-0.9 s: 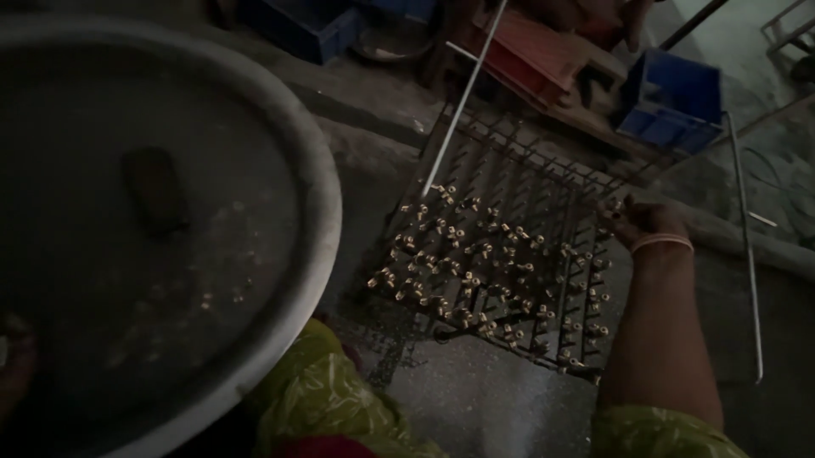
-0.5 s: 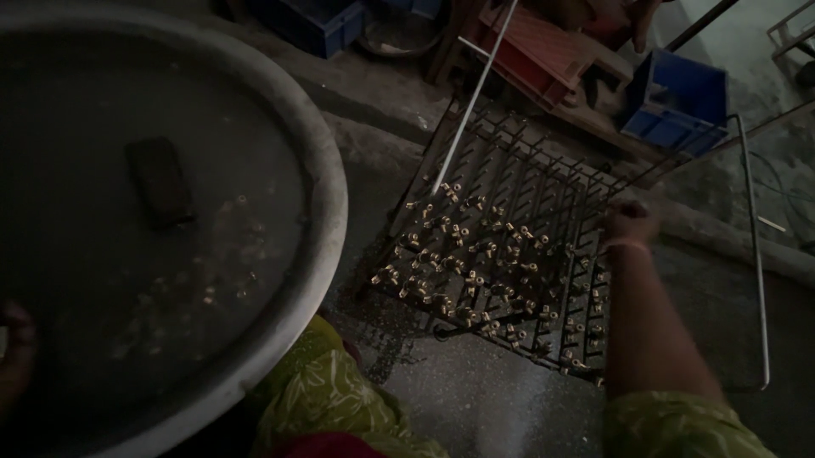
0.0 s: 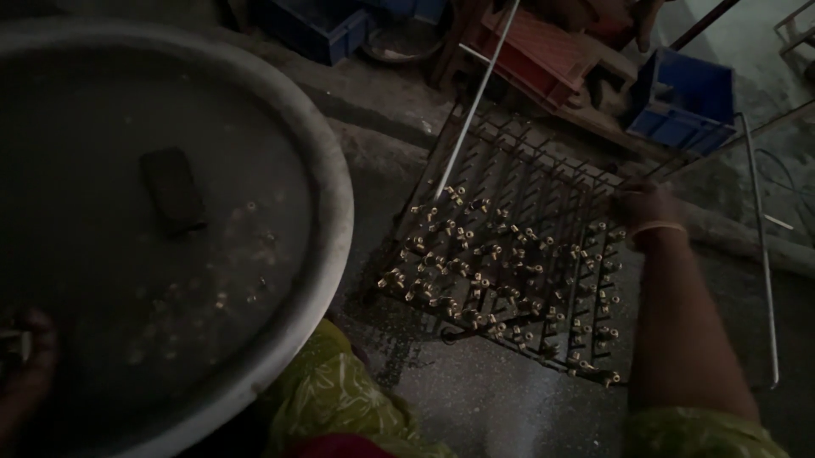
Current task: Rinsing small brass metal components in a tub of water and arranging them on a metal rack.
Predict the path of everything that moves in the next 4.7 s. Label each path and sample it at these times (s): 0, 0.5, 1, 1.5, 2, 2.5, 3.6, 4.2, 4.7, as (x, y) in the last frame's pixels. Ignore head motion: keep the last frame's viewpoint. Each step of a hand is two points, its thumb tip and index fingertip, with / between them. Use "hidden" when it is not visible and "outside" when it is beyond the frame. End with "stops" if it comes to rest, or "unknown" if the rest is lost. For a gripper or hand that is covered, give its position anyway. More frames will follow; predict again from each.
handful of small brass components: (14, 346) (40, 339) (33, 357) (98, 305) (96, 310) (102, 285) (146, 269) (104, 276) (66, 293)
small brass component: hidden hidden hidden hidden hidden (102, 272) (88, 165) hidden hidden
left hand: (33, 332)/(54, 322) outside (26, 317)/(45, 307) (67, 295)/(86, 287) (64, 295)/(79, 304) (106, 279)/(125, 287) (157, 273)/(176, 257) (95, 278)/(126, 258) outside/(62, 270)
right hand: (615, 218)/(622, 215) (585, 214)/(584, 199) (632, 208)/(623, 180) (68, 339)/outside (84, 279)/(79, 273) (113, 291)/(85, 263) (75, 172)/(92, 161) (156, 249)/(151, 239) (28, 319)/outside

